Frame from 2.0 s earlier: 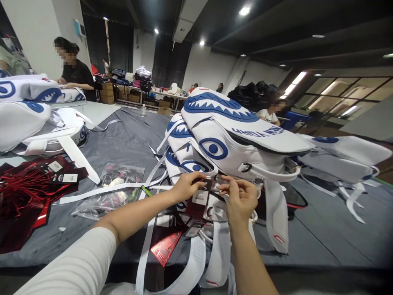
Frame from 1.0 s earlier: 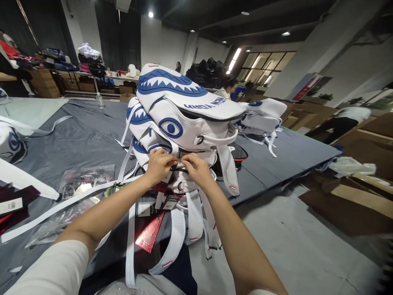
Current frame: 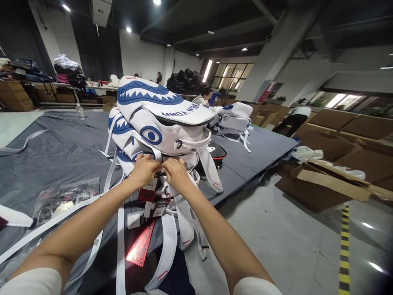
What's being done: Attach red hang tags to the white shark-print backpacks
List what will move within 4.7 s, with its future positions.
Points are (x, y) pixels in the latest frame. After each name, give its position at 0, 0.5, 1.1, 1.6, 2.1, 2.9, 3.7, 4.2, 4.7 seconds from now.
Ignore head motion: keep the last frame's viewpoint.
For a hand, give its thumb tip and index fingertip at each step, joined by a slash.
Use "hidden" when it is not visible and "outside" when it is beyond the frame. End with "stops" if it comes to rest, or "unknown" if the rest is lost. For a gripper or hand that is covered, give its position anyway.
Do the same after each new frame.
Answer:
red hang tag with barcode label: (149, 188) (148, 189) (148, 189) (148, 189) (148, 190) (156, 187) (159, 186) (157, 189) (155, 190)

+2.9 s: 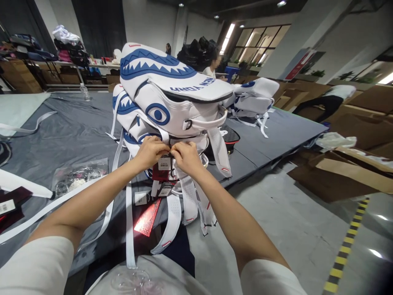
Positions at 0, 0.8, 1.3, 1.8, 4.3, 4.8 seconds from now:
bunch of red hang tags: (11, 209) (11, 209) (11, 209) (11, 209) (11, 209) outside
left hand: (167, 151)/(169, 153) (170, 151)/(170, 152) (168, 152)/(169, 152) (169, 152)/(169, 153) (110, 155)/(100, 143) outside

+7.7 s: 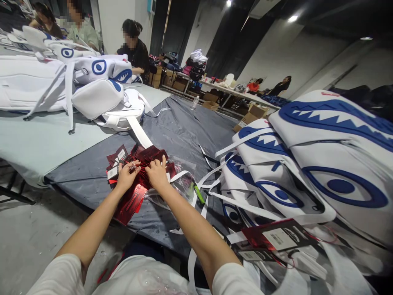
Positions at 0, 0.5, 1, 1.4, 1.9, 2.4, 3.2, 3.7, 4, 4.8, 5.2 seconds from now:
red hang tag with barcode label: (278, 238) (278, 238) (278, 238) (278, 238) (278, 238) (305, 242) (339, 246) (302, 239) (299, 240) (297, 242) (293, 241)
bunch of red hang tags: (136, 174) (134, 170) (151, 173) stops
right hand: (147, 170)/(147, 171) (165, 165)/(164, 166) (238, 202)/(232, 206) (357, 245)/(355, 229) outside outside outside outside outside outside outside

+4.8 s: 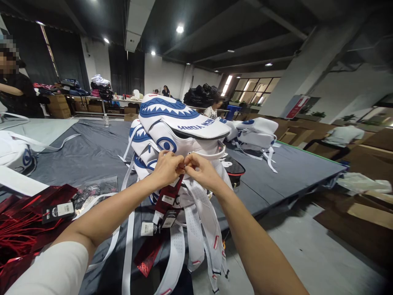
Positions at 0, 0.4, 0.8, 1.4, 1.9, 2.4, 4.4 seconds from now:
left hand: (181, 169)/(182, 169) (182, 170)/(183, 173) (181, 170)/(182, 169) (180, 168)/(179, 169) (177, 167)/(181, 170) (179, 167)/(183, 169) (131, 175)/(127, 161)

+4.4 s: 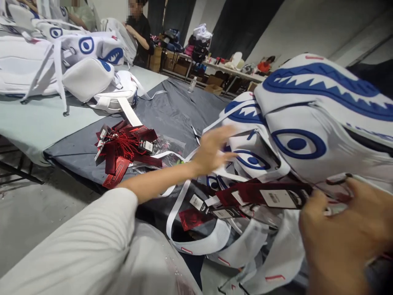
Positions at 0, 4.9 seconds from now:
white shark-print backpack: (115, 92) (33, 84)
left hand: (234, 154)/(236, 136) (32, 107)/(35, 109)

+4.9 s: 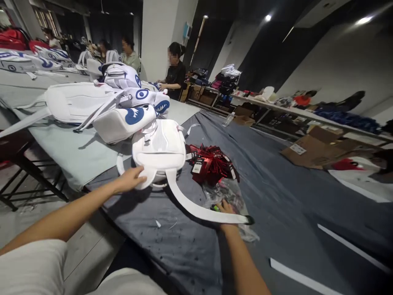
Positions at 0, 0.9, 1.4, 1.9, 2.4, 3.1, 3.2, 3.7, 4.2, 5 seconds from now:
white shark-print backpack: (159, 152) (157, 224) (169, 229) (177, 258) (180, 252) (187, 240) (186, 239) (194, 226) (190, 221) (190, 224)
green pen-shaped tool: (216, 208) outside (161, 269) outside outside outside outside (258, 287) (256, 275) (255, 271)
left hand: (146, 177)/(144, 176) outside (166, 271)/(168, 267) (233, 247)/(208, 228) (238, 250)/(222, 237) (224, 241)/(218, 223) (225, 254)/(220, 234) (222, 247)/(219, 246) (223, 246)/(218, 246) (223, 246)/(217, 243)
right hand: (220, 214)/(215, 205) outside/(290, 274) (167, 268)/(164, 270) outside outside/(218, 282) outside/(225, 281) (239, 288)/(241, 272) (242, 257)/(238, 262) (236, 250)/(233, 256) (236, 248)/(232, 256)

